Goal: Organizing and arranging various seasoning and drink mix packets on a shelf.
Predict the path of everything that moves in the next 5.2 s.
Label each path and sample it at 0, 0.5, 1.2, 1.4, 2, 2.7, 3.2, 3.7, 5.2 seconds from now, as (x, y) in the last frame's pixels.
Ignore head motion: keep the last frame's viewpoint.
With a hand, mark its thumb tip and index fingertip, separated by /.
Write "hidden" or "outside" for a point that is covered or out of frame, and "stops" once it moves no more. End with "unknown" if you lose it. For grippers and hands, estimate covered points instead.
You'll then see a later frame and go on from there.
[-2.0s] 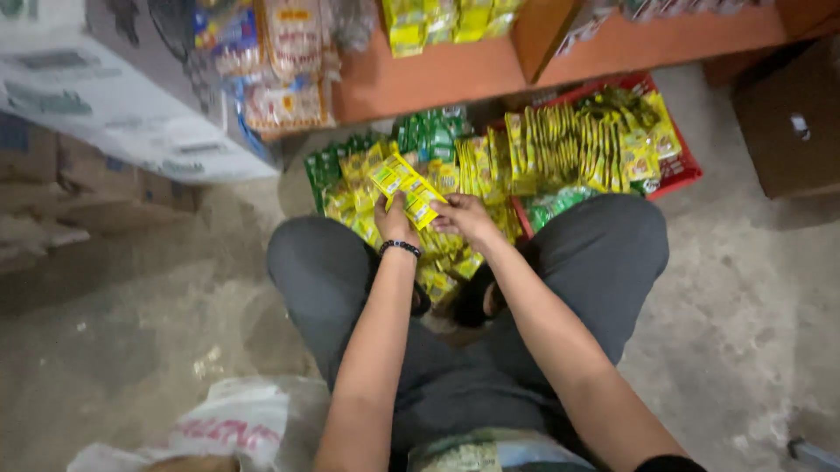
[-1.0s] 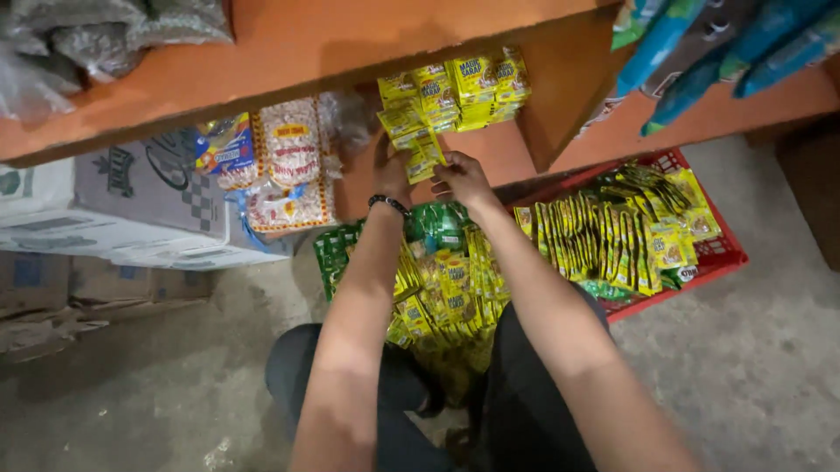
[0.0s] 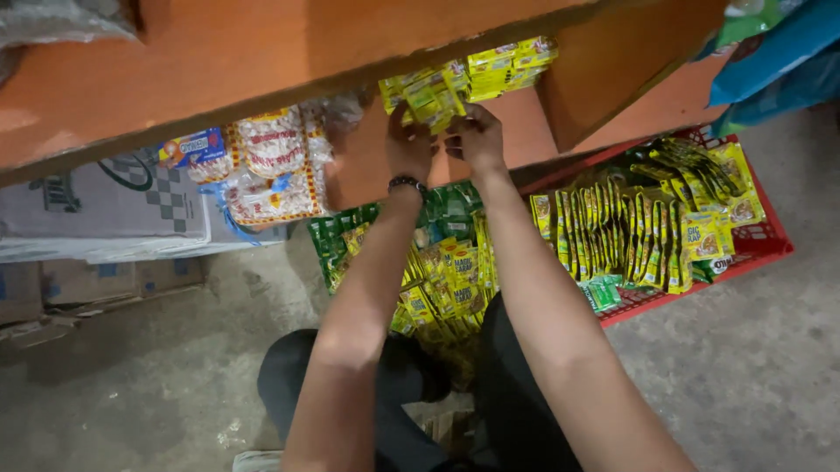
long strip of yellow Magic Sarap sachets: hidden hidden hidden hidden hidden hidden hidden (403, 257) (423, 294)
left hand: (425, 126)/(408, 102) (396, 98)/(401, 84) (422, 91)/(422, 84) (417, 84)/(423, 87) (399, 106)/(396, 103) (391, 263)/(384, 255) (391, 264)/(386, 260) (390, 263)/(385, 259) (385, 263)/(404, 260)
right hand: (455, 117)/(453, 108) (463, 118)/(461, 115) (452, 107)/(462, 83) (448, 113)/(464, 83) (456, 143)/(450, 116) (529, 217)/(540, 215) (443, 295)/(437, 283) (422, 277)/(411, 267) (416, 304)/(428, 294)

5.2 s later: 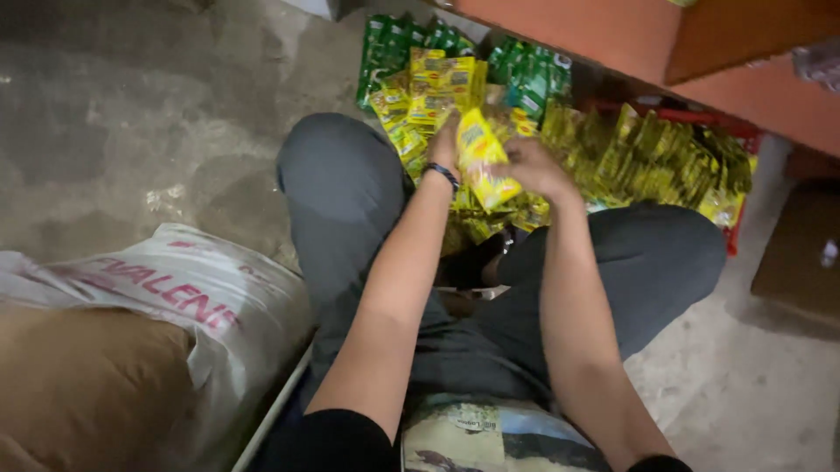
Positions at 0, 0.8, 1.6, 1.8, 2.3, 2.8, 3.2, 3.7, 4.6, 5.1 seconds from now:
long strip of yellow Magic Sarap sachets: (483, 160) (542, 143) (632, 85) (627, 88) (625, 110) (685, 95) (668, 95) (701, 100) (721, 82) (646, 78)
left hand: (453, 112)/(465, 121) (499, 70)/(525, 80) (587, 9)/(596, 23) outside outside/(638, 24) (667, 98)/(677, 100) (669, 62)/(681, 39) (603, 11)/outside (625, 38)/(639, 18) outside
right hand: (493, 162)/(502, 159) (556, 171)/(544, 162) (730, 135)/(699, 152) (766, 46)/(667, 120) (738, 76)/(685, 90) (795, 35)/(764, 19) (794, 18)/(703, 26) (774, 40)/(761, 21) (810, 30)/(787, 21) (722, 45)/outside

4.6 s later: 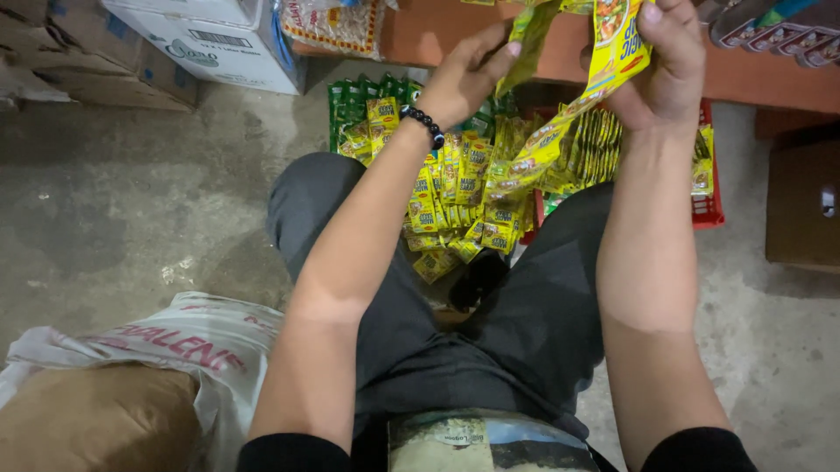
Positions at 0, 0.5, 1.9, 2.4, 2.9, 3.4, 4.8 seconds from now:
long strip of yellow Magic Sarap sachets: (604, 66) (541, 75) (455, 38) (375, 24) (389, 33) (456, 39) (527, 51)
left hand: (518, 49)/(528, 31) (466, 1)/(485, 18) outside outside outside outside (490, 15)/(499, 7)
right hand: (649, 8)/(630, 5) (575, 34)/outside (474, 34)/(461, 40) (457, 128)/(443, 113) (511, 160)/(492, 123) (516, 112)/(523, 97) outside

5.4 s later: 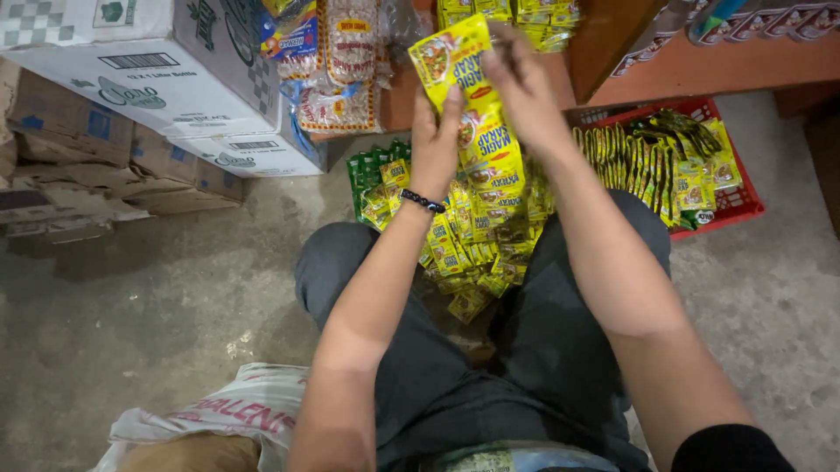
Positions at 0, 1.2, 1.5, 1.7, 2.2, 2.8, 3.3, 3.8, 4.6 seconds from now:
long strip of yellow Magic Sarap sachets: (478, 111) (357, 122) (350, 126) (355, 119) (414, 114) (453, 89) (459, 90) (452, 91) (433, 82)
left hand: (452, 91)/(452, 77) (257, 81)/(275, 66) (224, 84)/(232, 66) (227, 80)/(232, 60) (321, 62)/(314, 41) (411, 74)/(410, 50) (424, 79)/(429, 57) (413, 83)/(421, 63) (417, 82)/(408, 62)
right hand: (486, 58)/(488, 28) (444, 203)/(436, 192) (478, 218)/(456, 203) (501, 211)/(468, 176) (499, 180)/(473, 129) (491, 116)/(476, 50) (481, 89)/(485, 31) (466, 85)/(488, 28) (455, 81)/(466, 53)

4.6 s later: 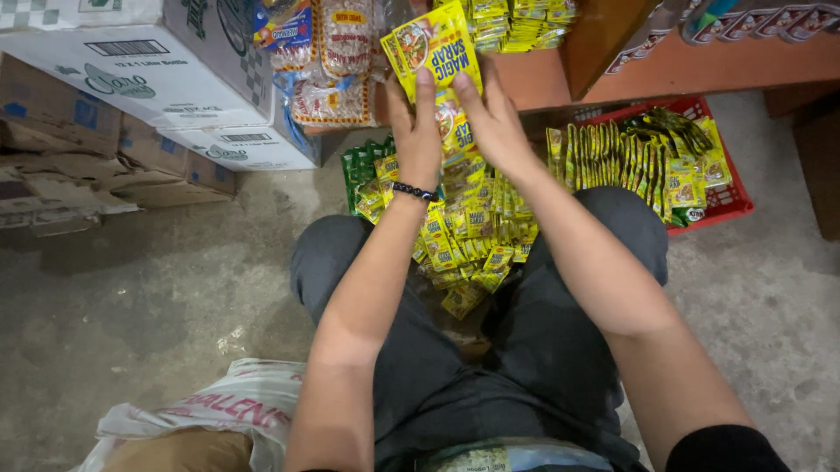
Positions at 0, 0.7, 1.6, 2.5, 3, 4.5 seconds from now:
long strip of yellow Magic Sarap sachets: (438, 76) (431, 71) (379, 83) (392, 111) (442, 94) (473, 112)
left hand: (423, 76)/(413, 55) (415, 79)/(407, 61) (338, 66)/(352, 60) (301, 61)/(304, 52) (379, 67)/(375, 49) (439, 100)/(432, 102)
right hand: (461, 76)/(472, 48) (450, 73)/(458, 63) (441, 167)/(429, 150) (501, 187)/(475, 146) (496, 124)/(483, 94) (494, 90)/(501, 50)

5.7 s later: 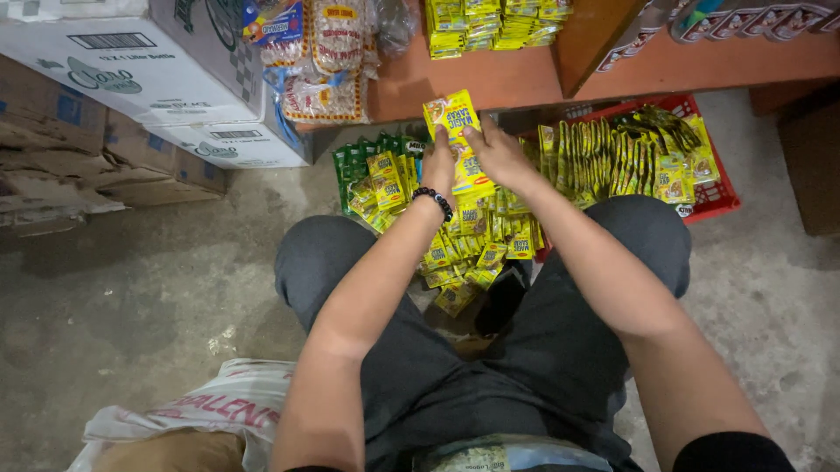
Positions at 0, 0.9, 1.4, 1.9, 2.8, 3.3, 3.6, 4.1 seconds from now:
long strip of yellow Magic Sarap sachets: (459, 144) (441, 110) (445, 96) (553, 10) (531, 36) hidden hidden hidden
left hand: (438, 126)/(459, 133) (420, 104)/(431, 103) (412, 94)/(433, 89) (537, 26)/(537, 21) outside/(530, 0) (528, 25)/(531, 20) (527, 25)/(534, 25) (511, 38)/(515, 40)
right hand: (466, 128)/(479, 119) (462, 129)/(458, 122) (465, 107)/(453, 102) (560, 48)/(561, 32) (539, 39)/(543, 43) (549, 36)/(552, 33) (549, 24)/(558, 15) (559, 11)/(558, 2)

